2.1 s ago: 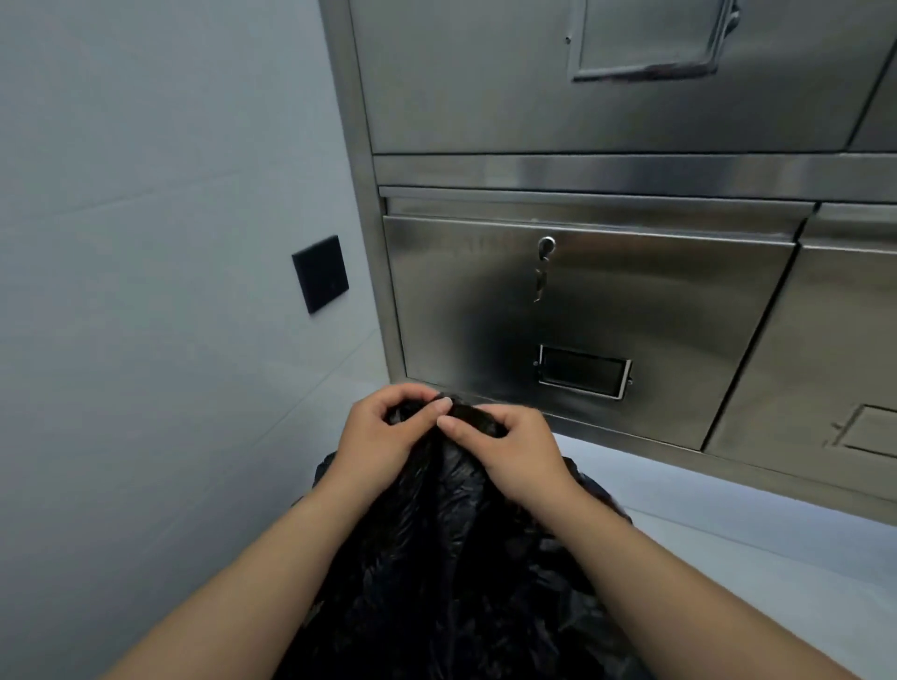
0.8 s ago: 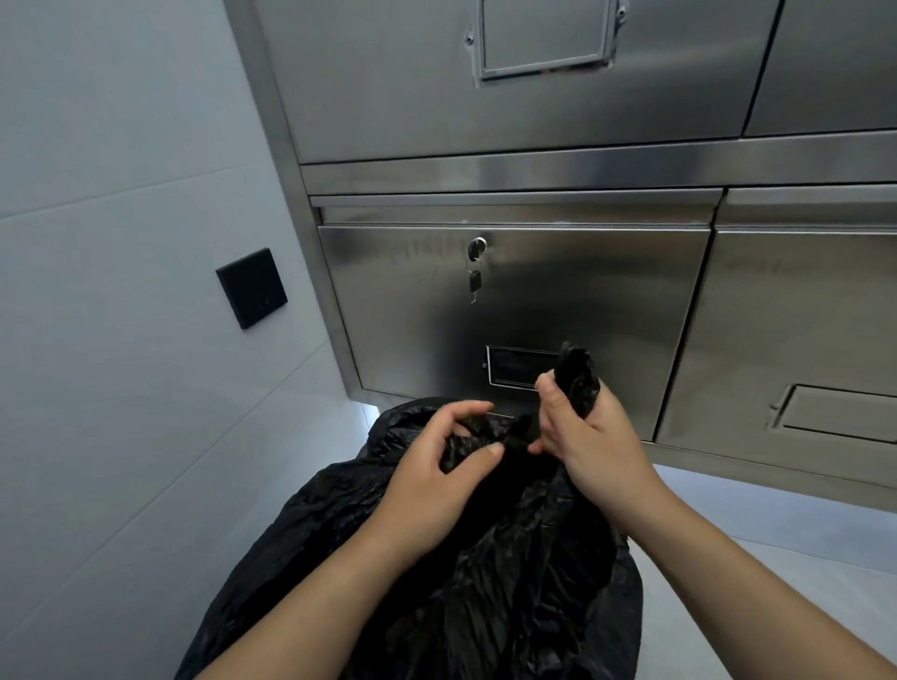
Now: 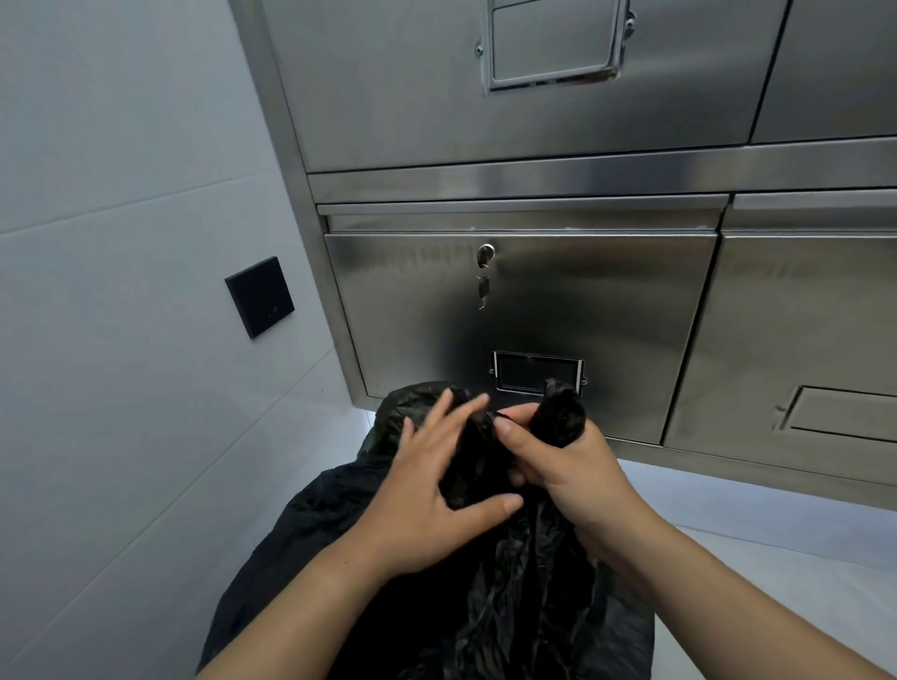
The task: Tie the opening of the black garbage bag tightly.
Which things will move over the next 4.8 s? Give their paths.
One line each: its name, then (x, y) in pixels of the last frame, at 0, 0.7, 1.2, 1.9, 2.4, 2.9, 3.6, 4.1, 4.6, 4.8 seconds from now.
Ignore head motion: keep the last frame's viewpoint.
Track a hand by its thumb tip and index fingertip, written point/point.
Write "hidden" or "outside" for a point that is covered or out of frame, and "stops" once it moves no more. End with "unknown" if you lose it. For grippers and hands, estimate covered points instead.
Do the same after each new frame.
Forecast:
black garbage bag: (448, 568) (480, 544) (482, 559) (480, 567) (474, 590) (474, 579) (467, 565) (476, 568) stops
left hand: (524, 498)/(504, 396) (484, 411)/(491, 395) (501, 419)/(487, 367) (536, 442)/(514, 428) (573, 491)/(562, 443) (509, 434)/(509, 418) (483, 430)/(489, 414) (497, 430)/(503, 425) (487, 417)/(494, 428) (486, 419)/(493, 426)
right hand: (494, 427)/(484, 426) (593, 370)/(538, 411) (510, 426)/(515, 426) (528, 403)/(531, 417) (527, 413)/(540, 422) (512, 445)/(496, 380) (511, 432)/(498, 404) (518, 425)/(509, 408) (510, 436)/(487, 409) (510, 438)/(485, 419)

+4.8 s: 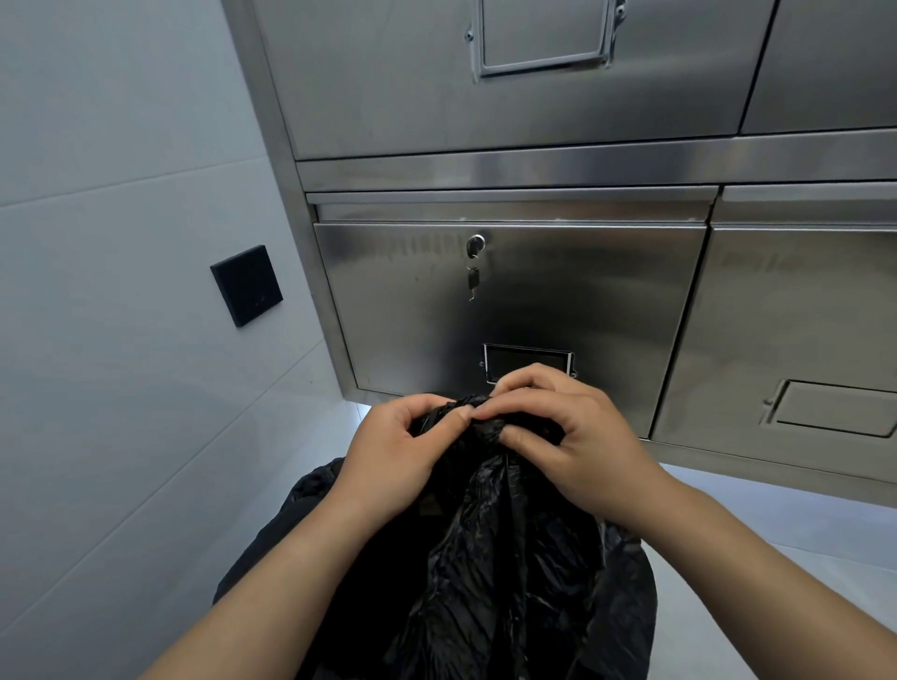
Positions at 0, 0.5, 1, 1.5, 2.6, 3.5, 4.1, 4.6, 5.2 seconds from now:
black garbage bag: (455, 561) (464, 571) (446, 627) (453, 581) (463, 632) outside outside outside outside
left hand: (471, 407)/(478, 415) (472, 444)/(486, 431) (398, 493)/(411, 491) (415, 412)/(426, 406) (383, 411)/(397, 440) (398, 564)/(388, 594) (447, 565)/(436, 610) (396, 557)/(379, 600) (459, 583)/(469, 584)
right hand: (494, 426)/(469, 407) (506, 414)/(506, 418) (603, 457)/(588, 458) (567, 397)/(547, 405) (619, 411)/(609, 431) (584, 558)/(596, 588) (516, 585)/(518, 612) (570, 555)/(575, 579) (496, 561)/(503, 560)

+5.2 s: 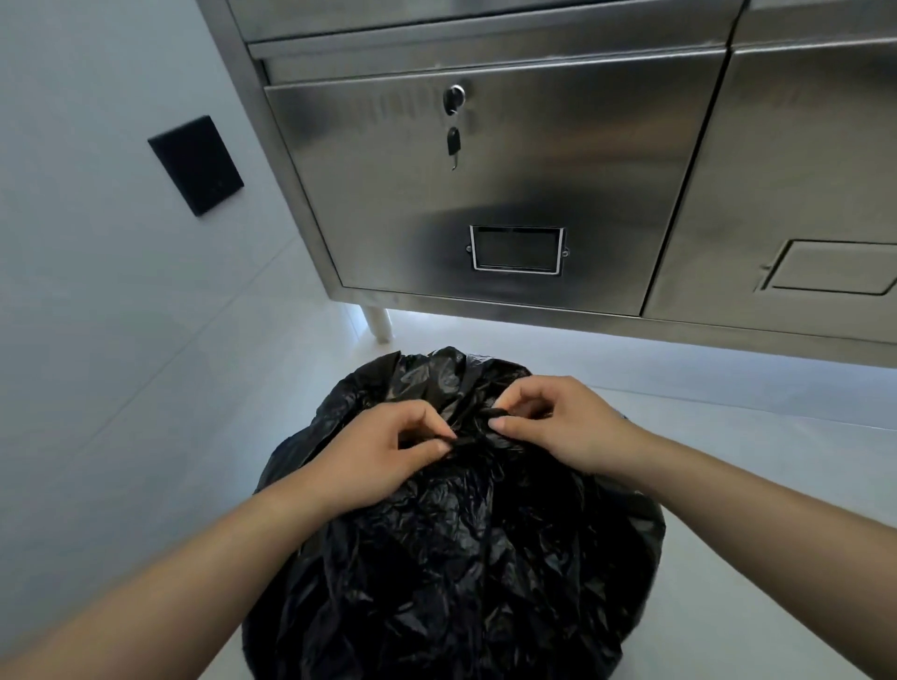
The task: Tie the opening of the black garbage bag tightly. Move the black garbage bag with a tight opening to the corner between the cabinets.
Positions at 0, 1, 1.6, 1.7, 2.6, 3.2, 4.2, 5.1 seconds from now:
black garbage bag: (451, 533) (452, 524) (452, 515) (452, 513) (431, 524) (411, 532) (431, 532) hidden
left hand: (449, 445)/(458, 444) (459, 494)/(463, 442) (458, 426)/(444, 408) (472, 436)/(443, 409) (386, 471)/(376, 428) (438, 484)/(418, 429) (413, 462)/(417, 420) unknown
right hand: (484, 423)/(491, 421) (486, 472)/(504, 465) (456, 440)/(482, 445) (458, 436)/(484, 442) (394, 494)/(381, 432) (413, 495)/(412, 417) (476, 440)/(460, 411) unknown

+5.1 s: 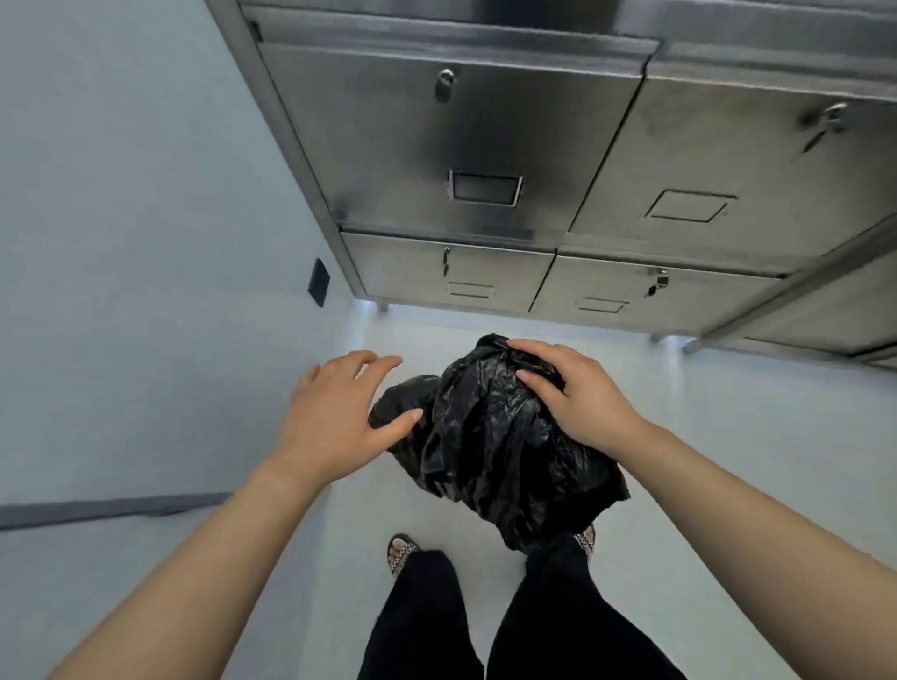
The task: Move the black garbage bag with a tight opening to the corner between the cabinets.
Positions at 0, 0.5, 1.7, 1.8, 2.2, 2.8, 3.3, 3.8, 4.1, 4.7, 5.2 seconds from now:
black garbage bag: (505, 442) (734, 477) outside outside outside outside outside outside outside outside outside
left hand: (417, 408)/(397, 360) (608, 343)/(583, 278) outside outside outside outside outside outside outside outside unknown
right hand: (519, 372)/(506, 342) (815, 379)/(817, 334) outside outside outside outside outside outside outside unknown

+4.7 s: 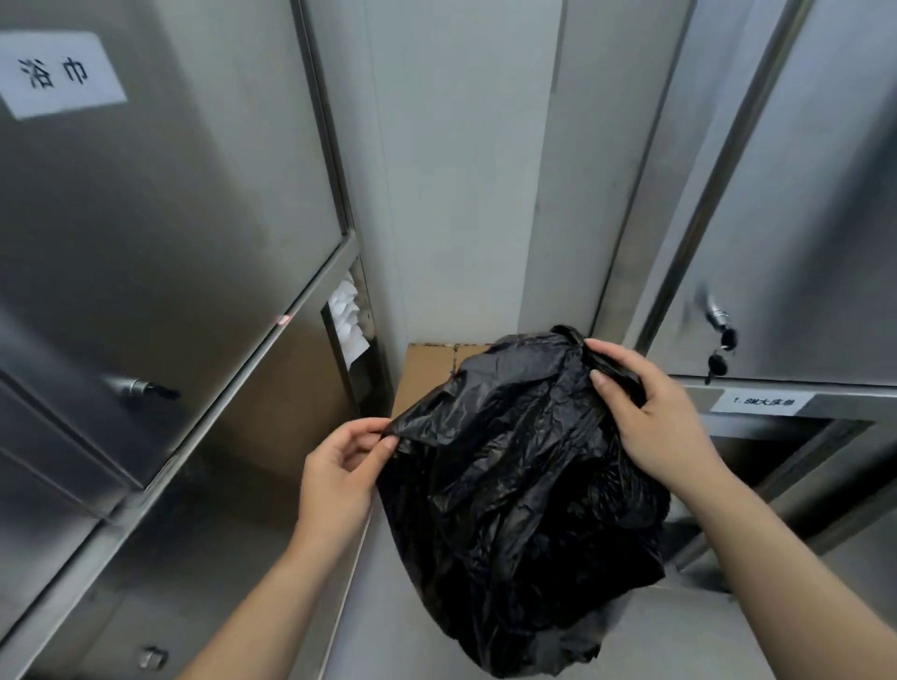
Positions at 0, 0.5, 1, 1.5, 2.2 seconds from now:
black garbage bag: (526, 498) (468, 380) (386, 209) (414, 155) (433, 251)
left hand: (392, 439)/(395, 427) (332, 286)/(335, 274) (283, 58)/(282, 48) (347, 62)/(344, 45) (398, 214)/(391, 192)
right hand: (591, 373)/(582, 344) (539, 276)/(530, 247) (469, 121)/(467, 98) (478, 66)/(483, 42) (462, 191)/(463, 174)

